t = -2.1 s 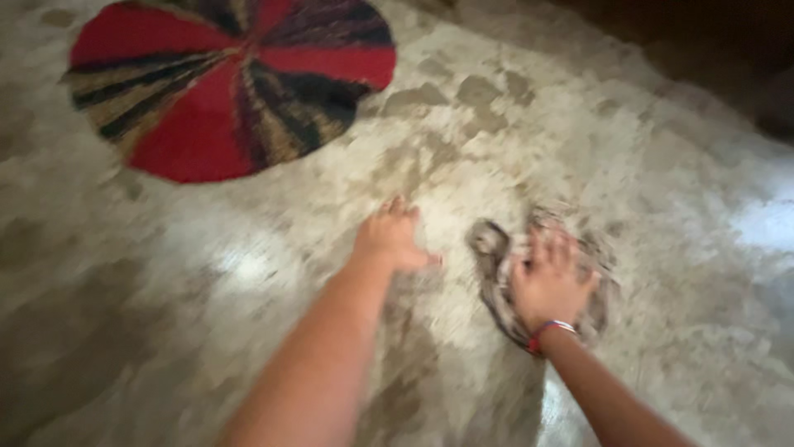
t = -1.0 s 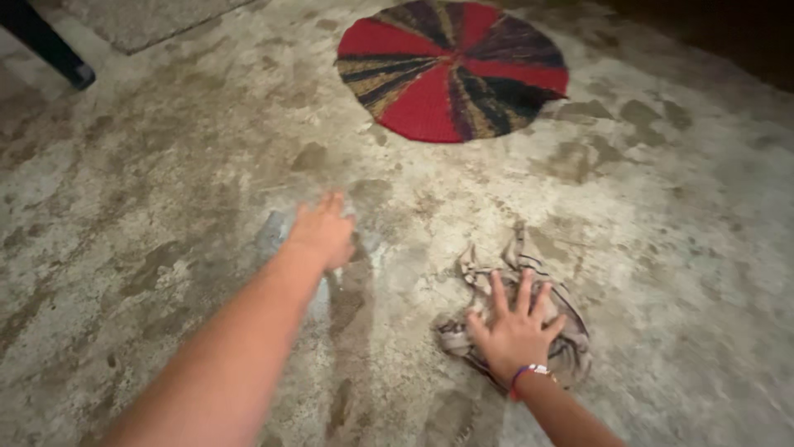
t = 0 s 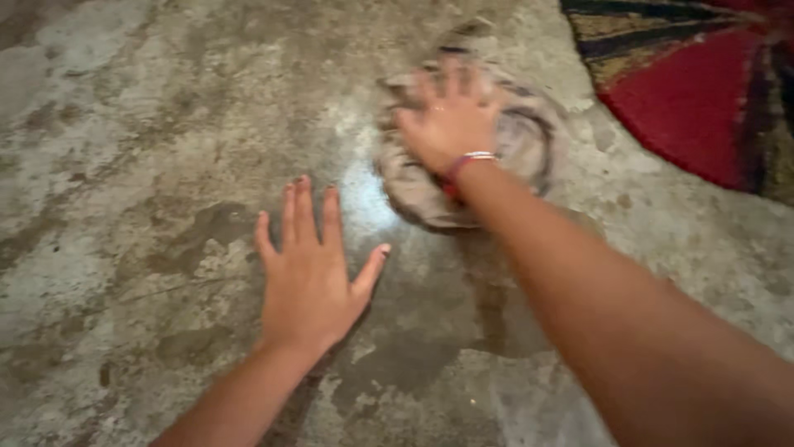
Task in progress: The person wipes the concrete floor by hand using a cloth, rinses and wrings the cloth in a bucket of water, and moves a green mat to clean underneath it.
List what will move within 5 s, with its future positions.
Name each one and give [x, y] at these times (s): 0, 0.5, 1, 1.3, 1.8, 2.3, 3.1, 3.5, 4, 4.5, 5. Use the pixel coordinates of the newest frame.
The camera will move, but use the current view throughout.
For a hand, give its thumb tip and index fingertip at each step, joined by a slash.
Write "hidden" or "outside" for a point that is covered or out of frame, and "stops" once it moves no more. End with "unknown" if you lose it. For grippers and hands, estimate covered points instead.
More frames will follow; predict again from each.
striped beige cloth: [469, 143] [552, 241] outside [563, 391] [211, 196] [310, 435] [243, 198] [148, 211] [242, 434] outside [361, 427]
left hand: [382, 248]/[327, 191] [372, 253]/[358, 232] [185, 349]/[155, 296] [148, 366]/[113, 320] [131, 367]/[38, 317] [83, 384]/[15, 311] [146, 358]/[88, 310] [96, 364]/[28, 307] [96, 415]/outside outside unknown
right hand: [402, 118]/[421, 73] [507, 238]/[505, 186] outside/[764, 440] [505, 380]/[555, 325] [144, 212]/[155, 162] outside [182, 195]/[150, 160] [66, 255]/[37, 218] outside outside outside/[245, 305]

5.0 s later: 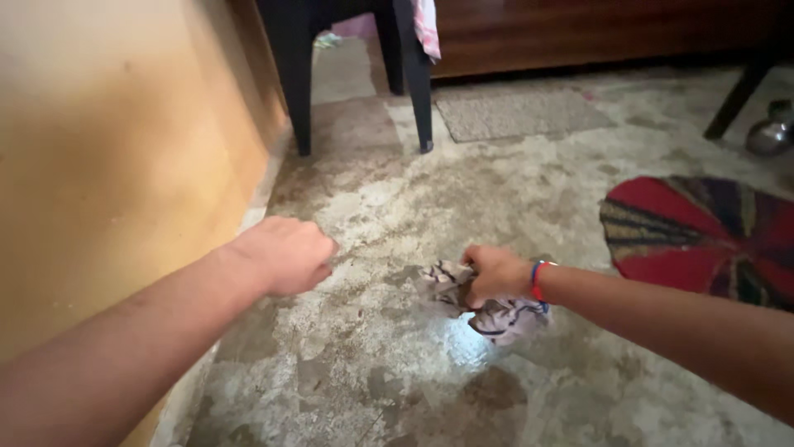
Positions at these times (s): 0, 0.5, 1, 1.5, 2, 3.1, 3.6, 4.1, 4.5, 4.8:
striped beige cloth: [486, 304] [485, 280] [396, 390] [466, 277] [523, 305] [464, 283] [341, 402] [424, 317] [310, 270] [263, 279]
left hand: [327, 271]/[314, 265] [328, 257]/[318, 246] [322, 296]/[322, 288] [419, 284]/[404, 273] [423, 295]/[406, 277] [417, 298]/[405, 266] [315, 332]/[319, 323] [209, 382]/[221, 350] [223, 360]/[232, 352] [207, 384]/[221, 359]
right hand: [475, 302]/[465, 268] [477, 264]/[459, 246] [396, 368]/[423, 331] [443, 277]/[457, 257] [499, 309]/[515, 280] [425, 291]/[437, 264] outside/[299, 405] [395, 315]/[411, 282] [273, 272]/[294, 249] [227, 294]/[234, 269]

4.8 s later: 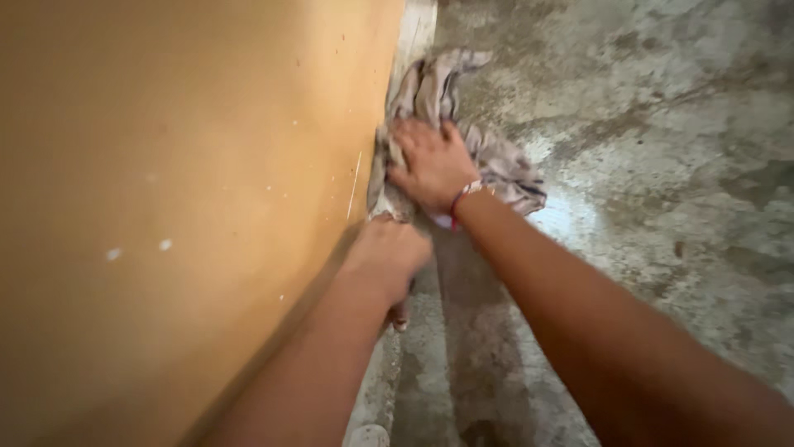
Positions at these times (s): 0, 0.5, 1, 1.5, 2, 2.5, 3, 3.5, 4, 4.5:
striped beige cloth: [447, 149] outside [471, 227] [480, 427] outside [426, 216] outside [712, 288] outside [625, 244]
left hand: [384, 320]/[394, 278] [405, 258]/[414, 230] [428, 251]/[416, 232] [456, 252]/[457, 235] [464, 261]/[468, 231] [499, 234]/[463, 163] [514, 301]/[512, 207] [500, 288]/[510, 230] [527, 276]/[511, 206] [473, 235]/[482, 193]
right hand: [392, 171]/[395, 126] outside [424, 235]/[439, 202] outside/[372, 432] outside [440, 260]/[437, 233] outside [627, 296]/[651, 245] outside/[566, 412] [554, 230]/[573, 176]

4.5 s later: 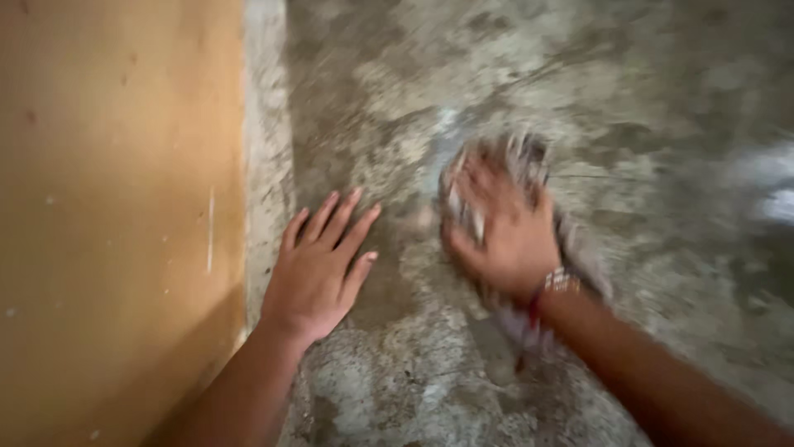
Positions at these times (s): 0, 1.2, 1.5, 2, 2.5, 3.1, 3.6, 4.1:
striped beige cloth: [515, 236] outside outside [555, 420] [419, 322] outside outside outside
left hand: [371, 257]/[373, 209] [397, 306]/[351, 275] [441, 404]/[394, 346] outside outside outside outside/[612, 425] outside
right hand: [450, 234]/[459, 175] outside outside [566, 369]/[554, 283] [388, 332]/[380, 286] outside outside outside

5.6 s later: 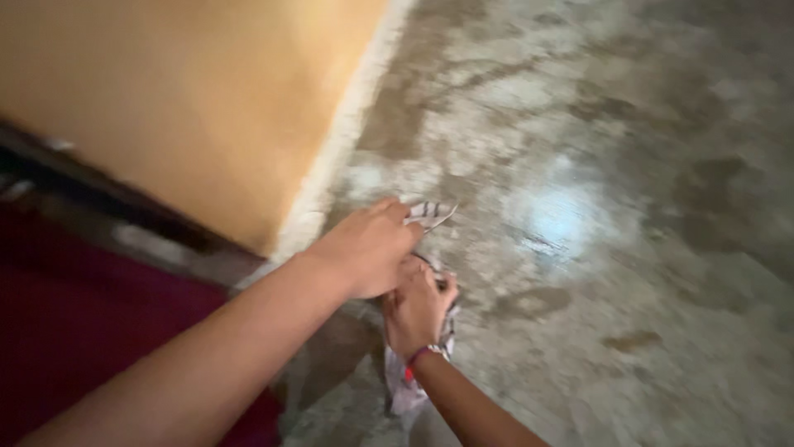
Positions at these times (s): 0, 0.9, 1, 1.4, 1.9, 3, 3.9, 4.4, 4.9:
striped beige cloth: [419, 323] [267, 330] [201, 375] hidden hidden outside stops
left hand: [413, 268]/[409, 240] outside outside unknown
right hand: [391, 287]/[395, 270] [165, 277]/[190, 296] [76, 344]/[130, 352] unknown

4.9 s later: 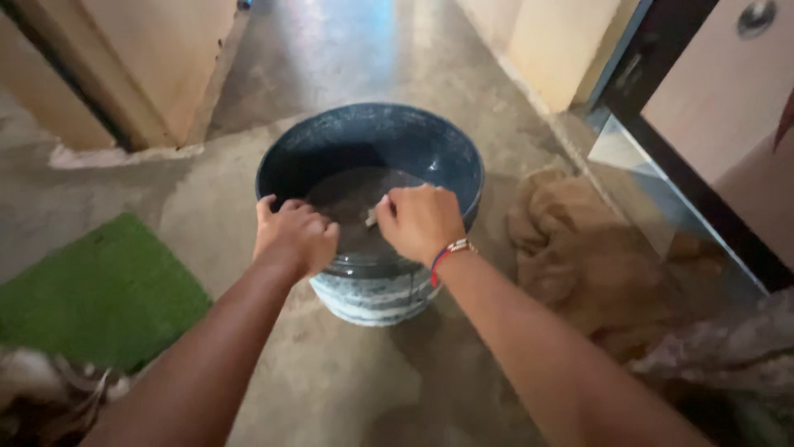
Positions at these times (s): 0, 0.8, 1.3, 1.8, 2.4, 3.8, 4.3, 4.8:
striped beige cloth: [372, 220] [372, 220] [372, 220] [399, 192] [389, 210] [373, 150] [374, 132] hidden
dark bucket with patterned outside: [370, 209] [354, 152] [360, 154] [375, 156] [378, 145] stops
left hand: [328, 229]/[323, 238] [323, 170]/[312, 184] [324, 179]/[318, 187] [325, 170]/[313, 172] [339, 177]/[323, 158] [369, 117]/[349, 112] [326, 101]/[320, 88] [346, 148]/[323, 142]
right hand: [381, 202]/[394, 218] [359, 146]/[370, 159] [340, 161]/[355, 163] [349, 191]/[357, 187] [371, 224]/[364, 220] [387, 107]/[381, 90] [379, 81]/[371, 72] [373, 197]/[370, 200]

